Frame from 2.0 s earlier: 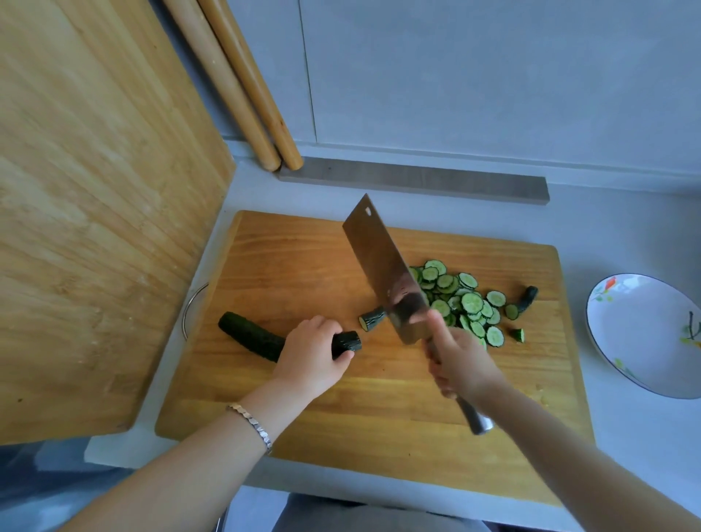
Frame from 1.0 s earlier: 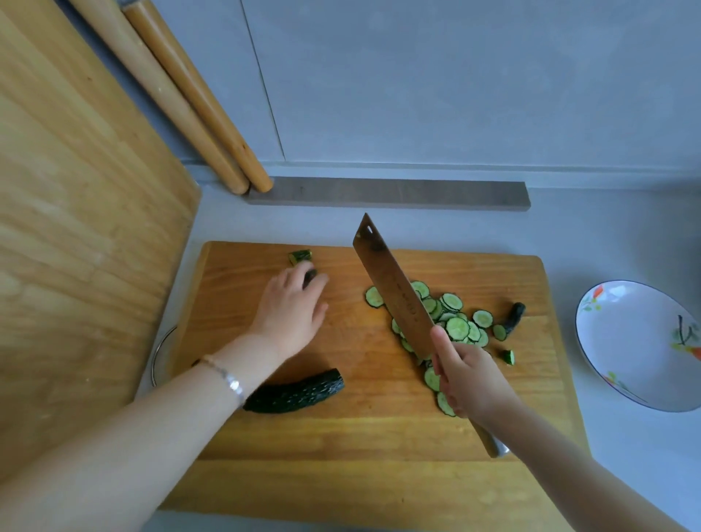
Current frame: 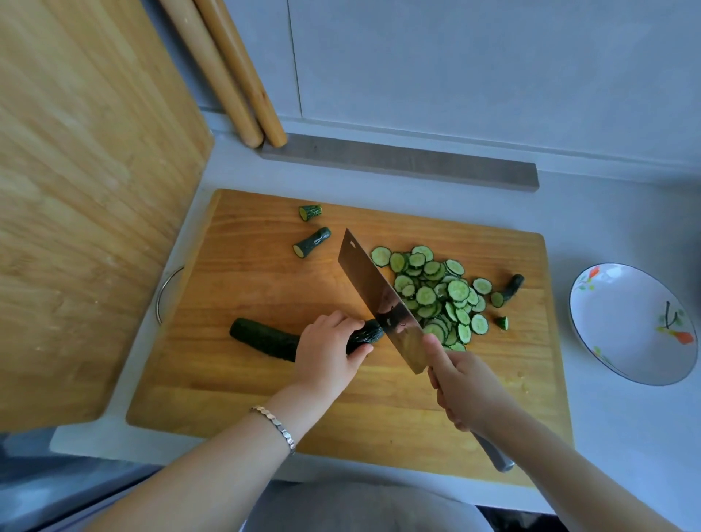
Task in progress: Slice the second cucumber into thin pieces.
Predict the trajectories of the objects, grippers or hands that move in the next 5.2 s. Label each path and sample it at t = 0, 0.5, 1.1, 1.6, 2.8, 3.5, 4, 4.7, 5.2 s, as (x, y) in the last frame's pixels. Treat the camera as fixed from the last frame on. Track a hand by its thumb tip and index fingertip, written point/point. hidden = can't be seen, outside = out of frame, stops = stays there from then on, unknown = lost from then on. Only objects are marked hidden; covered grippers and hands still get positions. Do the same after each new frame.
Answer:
steel cleaver: (388, 307) (379, 303) (401, 300) (392, 300) (385, 295) (387, 301) (400, 295) (377, 297) (388, 300)
long dark green cucumber: (303, 347) (303, 346) (317, 339) stops
right hand: (421, 334)/(436, 384) (409, 331)/(431, 375) (433, 329)/(448, 377) (426, 325)/(444, 371) (414, 326)/(425, 369) (420, 326)/(438, 371) (434, 323)/(448, 371) (407, 324)/(420, 367) (422, 327)/(440, 375)

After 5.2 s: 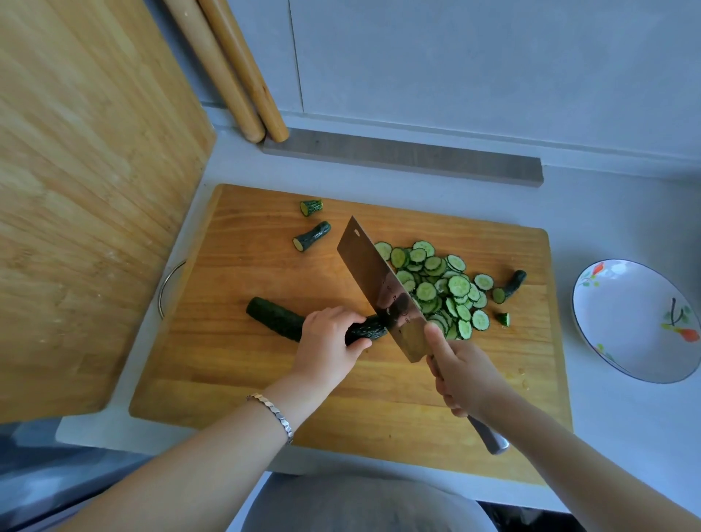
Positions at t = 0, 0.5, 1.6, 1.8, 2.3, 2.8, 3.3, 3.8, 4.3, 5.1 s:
steel cleaver: (387, 295) (390, 292) (393, 290) (388, 294) (379, 291) (395, 293) (378, 299) (413, 267) (419, 333) (406, 342)
long dark green cucumber: (313, 329) (315, 329) (320, 327) (320, 326) (320, 327) (319, 325) (319, 326) (273, 297) stops
left hand: (370, 343)/(364, 321) (370, 343)/(363, 323) (377, 343)/(368, 322) (376, 341)/(369, 322) (376, 340)/(372, 323) (369, 342)/(360, 326) (366, 345)/(361, 331) (389, 287)/(389, 264) (432, 311)/(445, 294) (432, 298)/(442, 278)
right hand: (421, 322)/(438, 370) (421, 322)/(431, 368) (424, 320)/(435, 367) (424, 324)/(439, 371) (408, 322)/(420, 365) (430, 322)/(445, 370) (409, 321)/(426, 367) (454, 302)/(491, 337) (453, 347)/(505, 358) (461, 355)/(493, 366)

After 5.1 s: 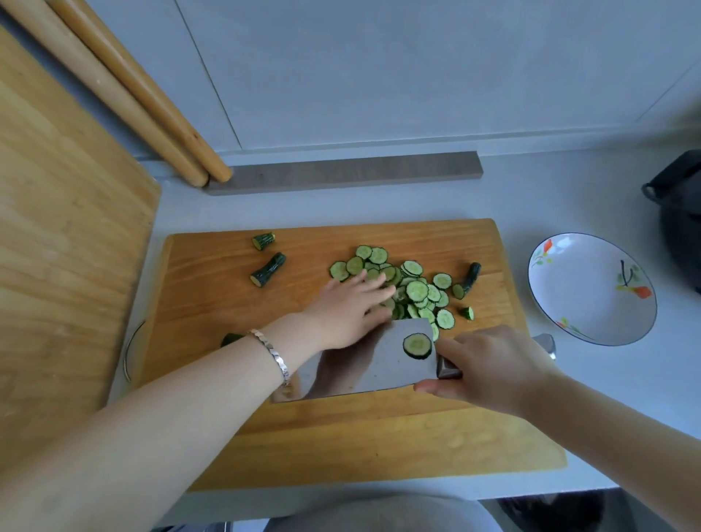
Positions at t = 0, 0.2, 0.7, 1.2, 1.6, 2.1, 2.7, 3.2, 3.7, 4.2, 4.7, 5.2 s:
steel cleaver: (367, 360) (371, 352) (371, 346) (370, 298) (343, 324) (355, 308) (346, 313) (354, 303) (347, 312) (355, 311) (353, 316) (348, 319)
long dark green cucumber: (233, 341) (233, 341) (233, 341) (287, 358) (262, 363) (298, 355) stops
left hand: (389, 309)/(398, 286) (373, 290)/(378, 267) (383, 326)/(370, 296) (327, 363)/(317, 335) (301, 380)/(297, 350) (344, 363)/(335, 343) (343, 360)/(336, 340) (344, 359)/(334, 341) stops
right hand: (416, 364)/(457, 366) (428, 383)/(454, 359) (412, 369)/(453, 360) (402, 332)/(426, 375) (378, 342)/(398, 387) (390, 325)/(407, 378) (379, 325)/(407, 373) (391, 323)/(412, 371) (380, 329)/(406, 375) (392, 333)/(414, 380) (391, 337)/(417, 384) (386, 338)/(414, 382)

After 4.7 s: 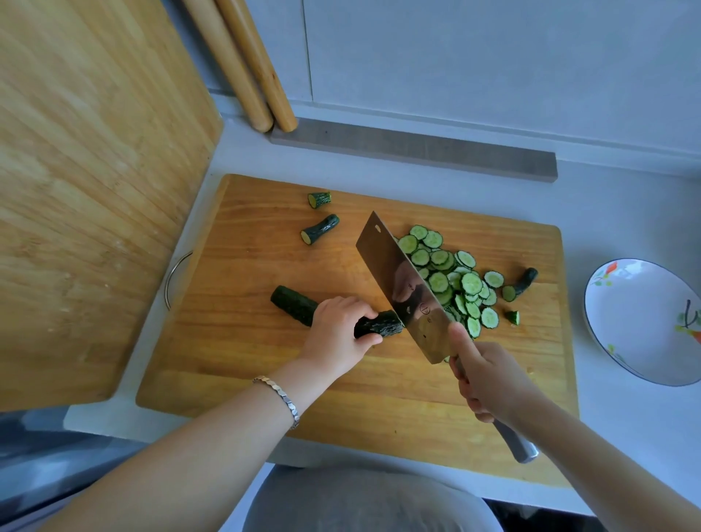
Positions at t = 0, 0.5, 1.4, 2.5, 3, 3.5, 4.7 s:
steel cleaver: (407, 293) (401, 295) (398, 294) (393, 292) (382, 290) (410, 299) (399, 293)
right hand: (444, 323)/(462, 374) (437, 322)/(458, 372) (436, 323)/(454, 375) (429, 322)/(447, 371) (411, 316)/(425, 361) (445, 327)/(459, 379) (434, 323)/(449, 375)

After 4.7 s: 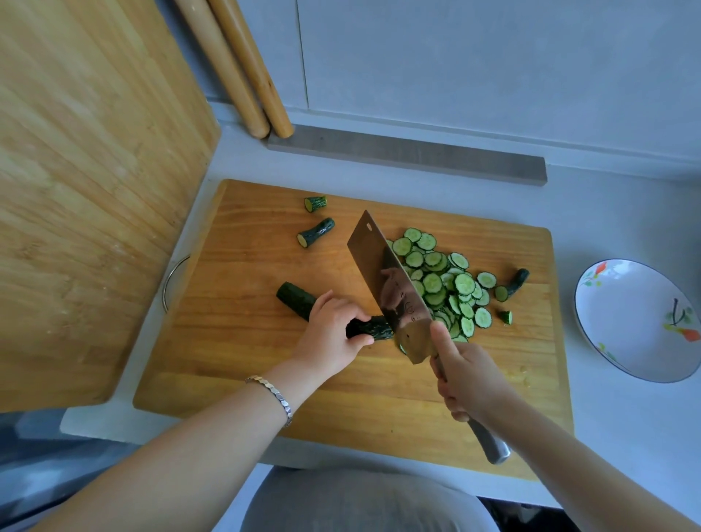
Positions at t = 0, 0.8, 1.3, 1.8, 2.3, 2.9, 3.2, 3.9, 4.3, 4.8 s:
steel cleaver: (393, 293) (398, 289) (386, 295) (396, 296) (383, 296) (395, 291) (383, 296) (390, 294) (376, 296) (389, 296)
left hand: (372, 333)/(366, 319) (366, 334)/(363, 319) (366, 332)/(363, 317) (366, 334)/(362, 321) (367, 333)/(363, 320) (360, 337)/(362, 318) stops
right hand: (427, 321)/(443, 372) (433, 320)/(445, 371) (418, 326)/(432, 376) (425, 327)/(432, 375) (414, 328)/(428, 375) (425, 322)/(433, 372) (414, 326)/(429, 375) (423, 325)/(437, 376) (405, 328)/(419, 374) (417, 323)/(426, 372)

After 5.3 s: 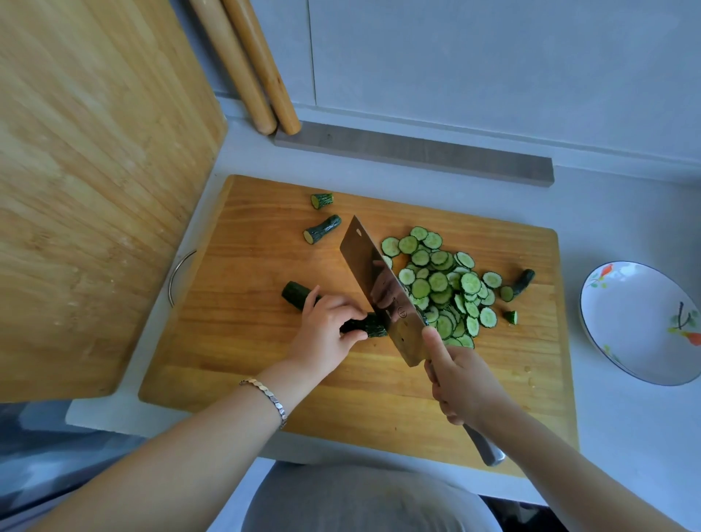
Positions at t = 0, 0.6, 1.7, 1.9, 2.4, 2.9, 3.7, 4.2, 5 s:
steel cleaver: (386, 296) (397, 286) (433, 317) (430, 294) (389, 298) (420, 280) (398, 300) (380, 303) (393, 301)
long dark green cucumber: (331, 314) (332, 312) (353, 317) (353, 317) (300, 310) (350, 318) (341, 318) stops
left hand: (364, 334)/(364, 318) (365, 331)/(364, 315) (410, 238)/(426, 216) (366, 264)/(369, 248) (322, 329)/(326, 301) (374, 332)/(372, 315) (365, 330)/(366, 315) (362, 338)/(366, 321) (359, 337)/(360, 320)
right hand: (419, 326)/(433, 374) (421, 312)/(428, 361) (474, 352)/(506, 363) (463, 335)/(495, 376) (419, 322)/(425, 370) (450, 310)/(455, 362) (432, 330)/(451, 381) (408, 336)/(425, 379) (427, 331)/(441, 382)

